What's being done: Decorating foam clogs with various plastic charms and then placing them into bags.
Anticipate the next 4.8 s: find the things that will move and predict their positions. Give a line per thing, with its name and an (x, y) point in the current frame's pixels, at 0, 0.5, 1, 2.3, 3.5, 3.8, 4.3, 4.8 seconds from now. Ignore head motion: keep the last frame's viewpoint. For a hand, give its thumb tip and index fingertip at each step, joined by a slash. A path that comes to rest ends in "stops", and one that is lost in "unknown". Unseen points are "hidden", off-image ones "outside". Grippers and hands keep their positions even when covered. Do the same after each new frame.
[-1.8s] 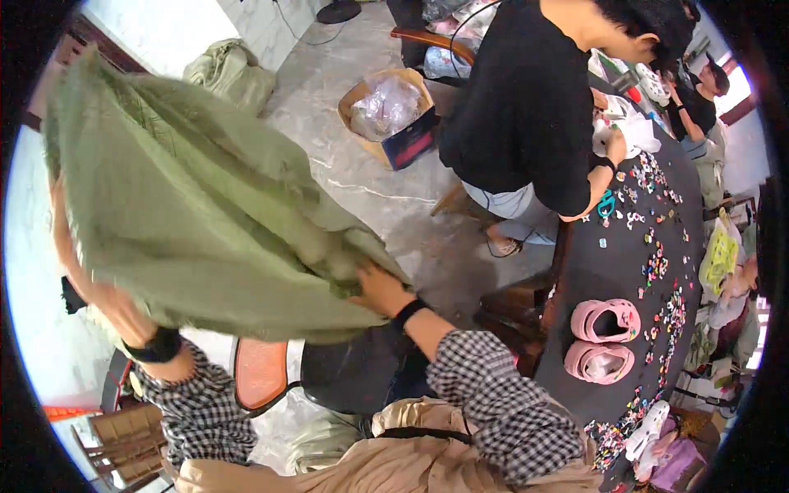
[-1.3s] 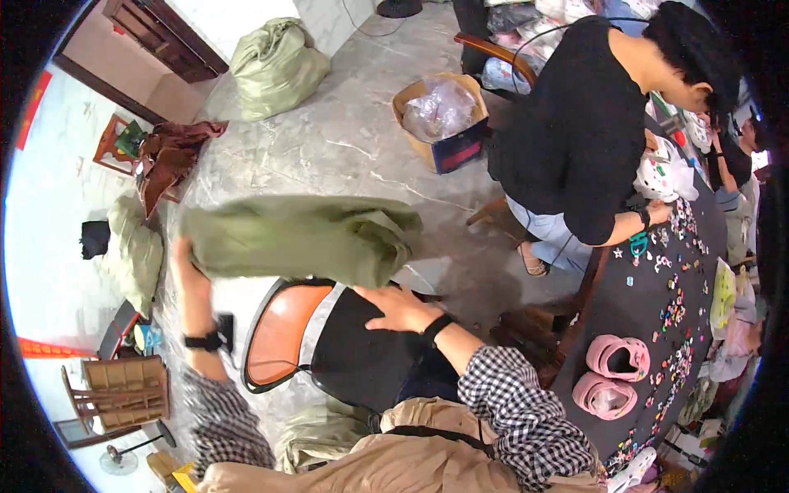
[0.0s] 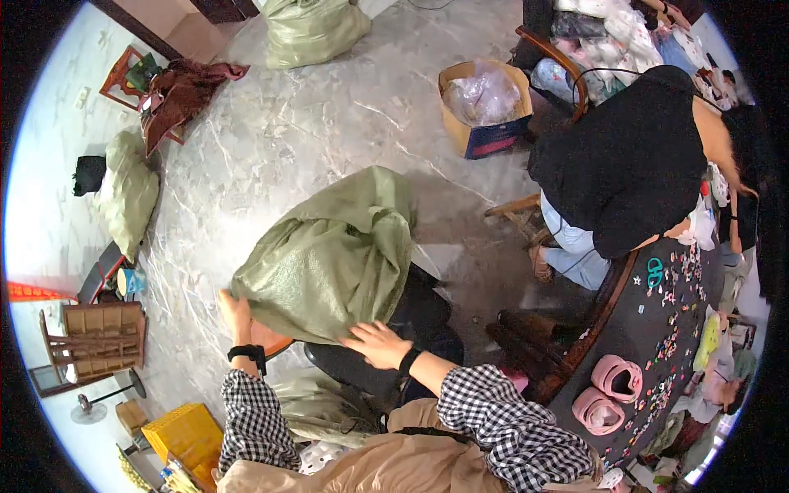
green woven sack: (330, 259) (367, 242) outside stops
white clog with blue charms: hidden hidden hidden (330, 450) outside outside (587, 425) (595, 387)
white clog with pink star charm: hidden hidden hidden (299, 458) outside outside (559, 462) (578, 424)
clear plastic bag: hidden hidden hidden (326, 445) outside outside (542, 461) (556, 432)
yellow charm: hidden hidden hidden hidden outside outside (543, 481) hidden
orange charm: hidden hidden hidden hidden hidden outside (557, 428) (566, 399)
left hand: (237, 294)/(224, 283) (295, 267)/(283, 245) (456, 232)/(467, 211) (497, 451)/(495, 453) outside (510, 491)/(556, 463) (553, 433)/(577, 372) (562, 394)/(569, 336)
right hand: (366, 350)/(342, 336) (449, 321)/(447, 302) (529, 492)/(546, 485) (301, 455)/(284, 443) outside outside (572, 469)/(579, 449) (568, 447)/(579, 418)

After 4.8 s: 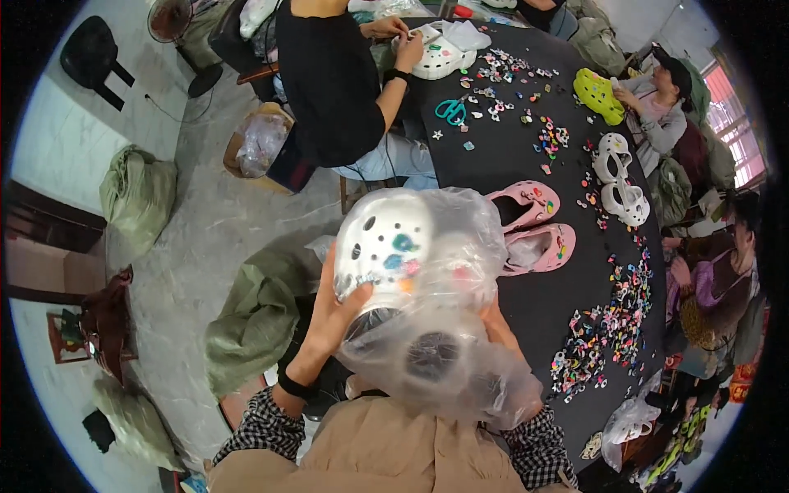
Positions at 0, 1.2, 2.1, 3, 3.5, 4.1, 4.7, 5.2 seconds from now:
white clog with blue charms: (385, 256) (576, 328) (585, 355) (574, 319) stops
white clog with pink star charm: (454, 290) (575, 355) (569, 362) (543, 362) (540, 364) (535, 359) stops
clear plastic bag: (438, 314) (536, 356) (547, 339) (536, 325) (534, 326) (528, 318) stops
yellow charm: hidden (556, 361) hidden hidden hidden (542, 359) (538, 362) hidden
orange charm: (406, 285) (538, 325) (545, 321) hidden hidden hidden hidden hidden
left hand: (370, 288)/(344, 246) (512, 334)/(522, 278) (516, 413)/(525, 401) (544, 316)/(549, 312) (550, 344)/(567, 337) (558, 327)/(556, 325) stops
right hand: (474, 314)/(477, 281) (550, 375)/(573, 356) (536, 388)/(555, 367) (537, 368)/(546, 359) (534, 364)/(539, 364) (537, 361)/(546, 362) (539, 366)/(528, 369) (541, 373)/(528, 375)

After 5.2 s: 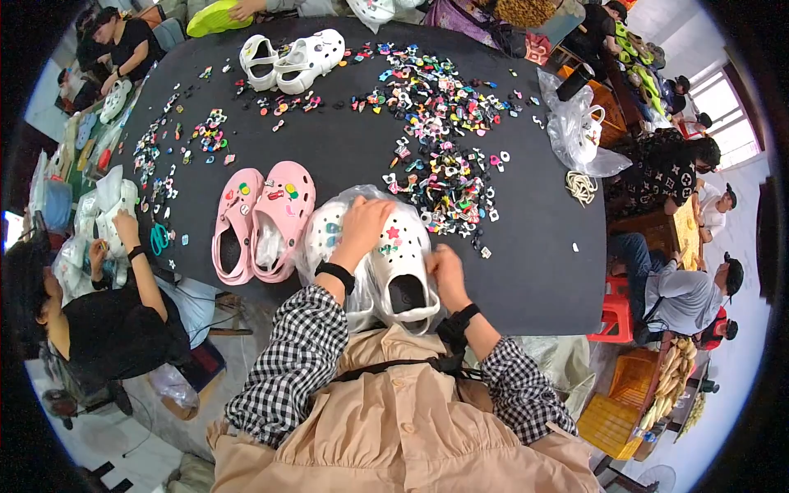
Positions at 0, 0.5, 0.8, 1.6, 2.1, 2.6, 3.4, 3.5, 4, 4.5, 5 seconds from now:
white clog with blue charms: (329, 244) (329, 244) (329, 244) (331, 274) (355, 294) (400, 269) (340, 188) stops
white clog with pink star charm: (404, 266) (407, 265) (401, 264) (401, 277) (440, 260) (478, 286) (402, 209) stops
clear plastic bag: (364, 246) (366, 247) (369, 236) (350, 253) (396, 256) (277, 187) (200, 256) (253, 267) (353, 225) (339, 254) (333, 276)
orange charm: hidden hidden hidden hidden (362, 263) (408, 213) hidden hidden hidden hidden hidden
left hand: (391, 209)/(391, 206) (386, 225)/(388, 207) (347, 307)/(366, 266) (325, 334)/(310, 294) (334, 206)/(355, 210) (181, 137)/(197, 140) (148, 289)/(175, 251) (268, 373)/(311, 342) (214, 270)/(205, 223) (342, 293)/(347, 269) (308, 270)/(309, 239)
right hand: (435, 249)/(430, 264) (452, 234)/(446, 231) (406, 308)/(395, 288) (381, 284)/(403, 277) (441, 336)/(435, 309) (465, 307)/(473, 282) (350, 272)/(351, 205) (336, 286)/(329, 183) (463, 198)/(442, 186) (347, 297)/(337, 285) (352, 281)/(344, 254)

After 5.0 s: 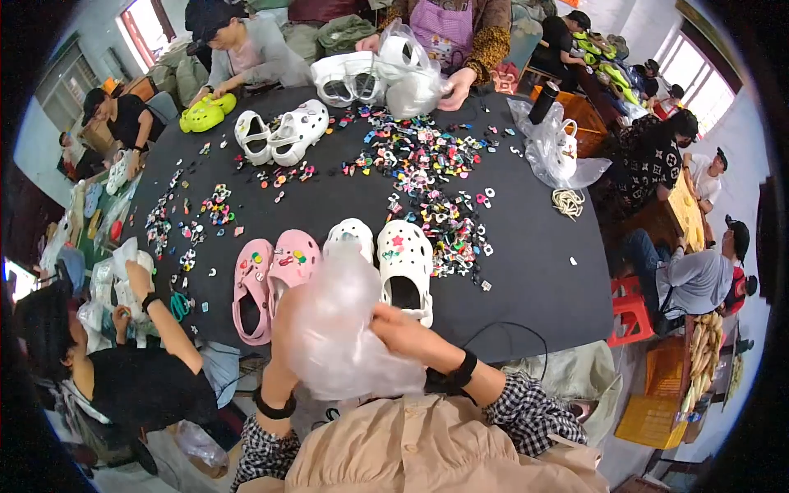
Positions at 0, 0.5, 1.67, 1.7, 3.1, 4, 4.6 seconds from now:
white clog with blue charms: (349, 244) (349, 244) (349, 244) (349, 244) (341, 264) (333, 273) (334, 269)
white clog with pink star charm: (404, 265) (404, 265) (404, 265) (404, 265) (404, 265) (388, 290) (391, 288)
clear plastic bag: (345, 327) (388, 309) (358, 294) (355, 294) (351, 284) (339, 302) hidden
left hand: (322, 322)/(320, 295) (339, 350)/(349, 310) (349, 319)/(339, 291) (350, 321)/(340, 292) (373, 318)/(365, 287) (367, 333)/(354, 310) (376, 318)/(368, 312)
right hand: (362, 329)/(353, 306) (405, 315)/(385, 287) (374, 319)/(362, 308) (375, 317)/(364, 308) (421, 266)/(432, 256) (412, 282)/(410, 270) (338, 287)/(335, 281)

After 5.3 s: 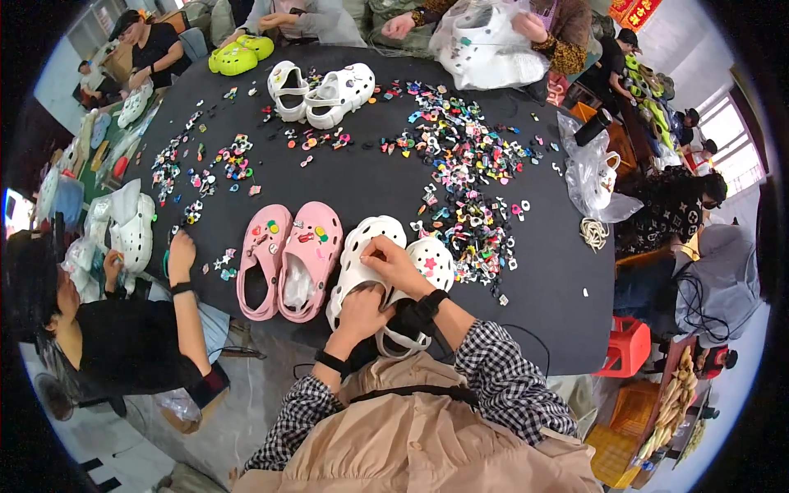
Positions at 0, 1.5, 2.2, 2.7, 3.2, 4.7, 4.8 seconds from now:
left hand: (393, 309)/(380, 297) (354, 270)/(365, 267) (351, 268)/(366, 262) (347, 265)/(359, 259) (356, 270)/(358, 263) (365, 272)/(361, 264) (365, 272)/(361, 264)
right hand: (364, 261)/(368, 259) (351, 257)/(368, 247) (378, 245)/(381, 249) (448, 213)/(438, 214) (483, 252)/(483, 235) (362, 262)/(381, 266) (361, 262)/(381, 267)

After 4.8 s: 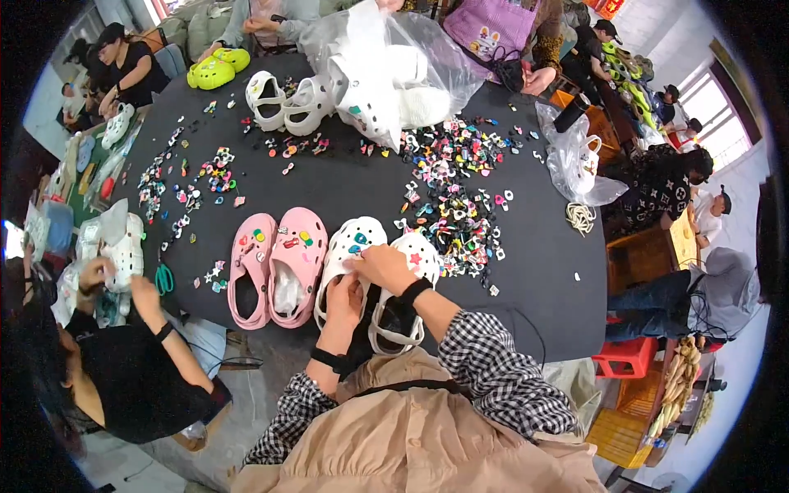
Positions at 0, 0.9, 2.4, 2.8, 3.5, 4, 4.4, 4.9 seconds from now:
orange charm: hidden (363, 260) (470, 234) (473, 226) hidden hidden hidden hidden
left hand: (352, 274)/(348, 266) (350, 272)/(348, 263) (342, 275)/(343, 269) (342, 276)/(343, 271) (340, 287)/(339, 280) (347, 304)/(340, 290) (346, 304)/(349, 293) (349, 299)/(353, 287)
right hand: (348, 264)/(368, 267) (366, 261)/(368, 261) (473, 235)/(472, 234) (479, 226)/(478, 227) (498, 209)/(496, 203) (474, 207)/(476, 199) (446, 215)/(450, 211) (450, 219)/(452, 214)

